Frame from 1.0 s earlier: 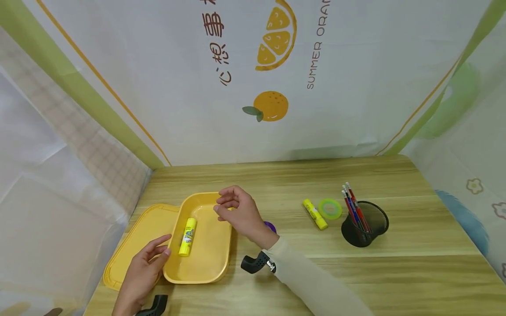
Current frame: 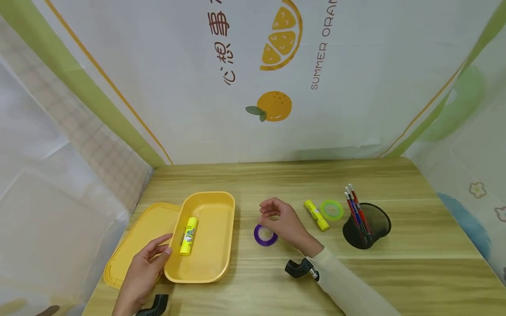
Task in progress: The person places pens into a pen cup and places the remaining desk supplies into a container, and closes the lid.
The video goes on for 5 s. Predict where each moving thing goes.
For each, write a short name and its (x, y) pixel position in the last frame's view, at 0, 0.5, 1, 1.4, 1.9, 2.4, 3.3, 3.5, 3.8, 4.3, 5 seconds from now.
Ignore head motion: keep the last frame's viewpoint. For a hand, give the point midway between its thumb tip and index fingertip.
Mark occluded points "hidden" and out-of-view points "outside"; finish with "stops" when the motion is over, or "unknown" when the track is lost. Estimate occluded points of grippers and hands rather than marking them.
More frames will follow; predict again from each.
purple tape roll: (266, 234) (266, 234) (267, 234) (266, 234) (266, 232) (268, 227) (259, 221) (256, 221) (248, 222) (237, 223) (222, 229)
right hand: (256, 214) (260, 227) (259, 234) (259, 236) (259, 234) (261, 229) (253, 223) (250, 223) (241, 222) (231, 224) (215, 230)

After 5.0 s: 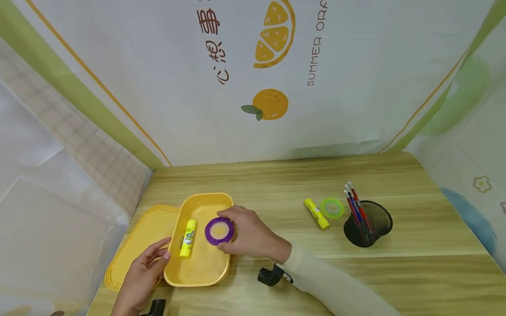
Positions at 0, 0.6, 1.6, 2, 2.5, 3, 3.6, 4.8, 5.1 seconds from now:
purple tape roll: (219, 231) (210, 239) (199, 250) (198, 255) (202, 261) stops
right hand: (213, 232) (204, 241) (195, 251) (193, 257) (193, 261) (192, 259) (192, 253) (225, 225) (246, 218)

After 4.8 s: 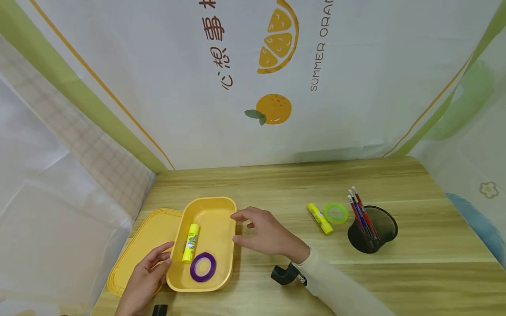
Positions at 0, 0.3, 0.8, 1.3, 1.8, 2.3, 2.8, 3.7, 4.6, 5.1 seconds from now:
yellow glue stick: (320, 219) (320, 219) (320, 219) (320, 219) (321, 217) (319, 219) (316, 220) (313, 216) (294, 214) (284, 213)
right hand: (228, 229) (249, 223) (277, 218) (297, 212) (310, 211) (309, 216) (309, 219) (307, 213) (290, 208) (280, 206)

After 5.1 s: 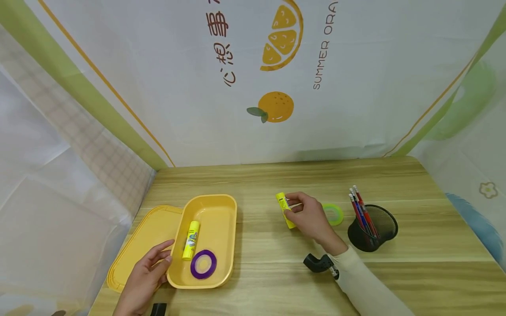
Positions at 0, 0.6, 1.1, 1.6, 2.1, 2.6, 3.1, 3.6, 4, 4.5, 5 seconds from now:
yellow glue stick: (286, 211) (266, 213) (254, 214) (238, 216) (223, 213) (216, 215) (210, 216) (207, 216) (206, 218) (203, 223) (203, 224)
right hand: (281, 205) (261, 207) (249, 209) (232, 209) (218, 208) (211, 210) (205, 210) (202, 212) (201, 213) (201, 215) (195, 209)

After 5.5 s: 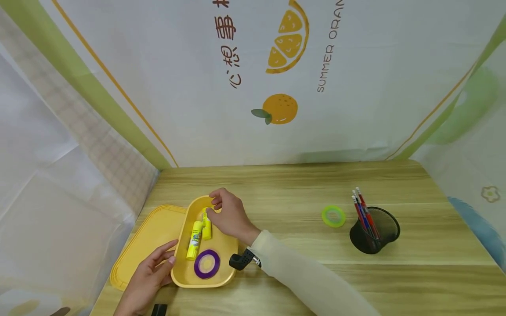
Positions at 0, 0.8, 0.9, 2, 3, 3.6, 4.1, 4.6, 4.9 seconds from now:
green tape roll: (334, 216) (334, 216) (334, 216) (334, 216) (334, 216) (331, 211) (326, 213) stops
right hand: (204, 204) (229, 195) (230, 194) (287, 192) (314, 199) (325, 204) (321, 211) stops

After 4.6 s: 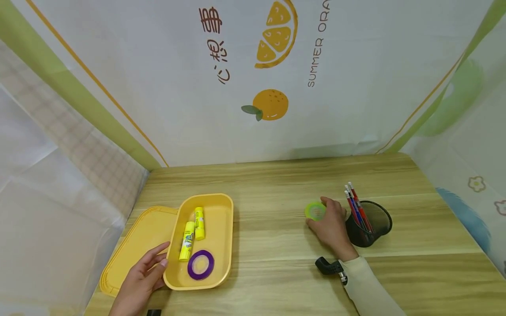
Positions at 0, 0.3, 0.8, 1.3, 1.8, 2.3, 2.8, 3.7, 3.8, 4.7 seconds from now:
green tape roll: (315, 212) (317, 210) (317, 207) (315, 206) (311, 203) (300, 200) (288, 200) (261, 206) (258, 207) (229, 216)
right hand: (312, 209) (313, 209) (312, 206) (310, 204) (305, 199) (295, 197) (281, 198) (254, 204) (250, 206) (221, 214)

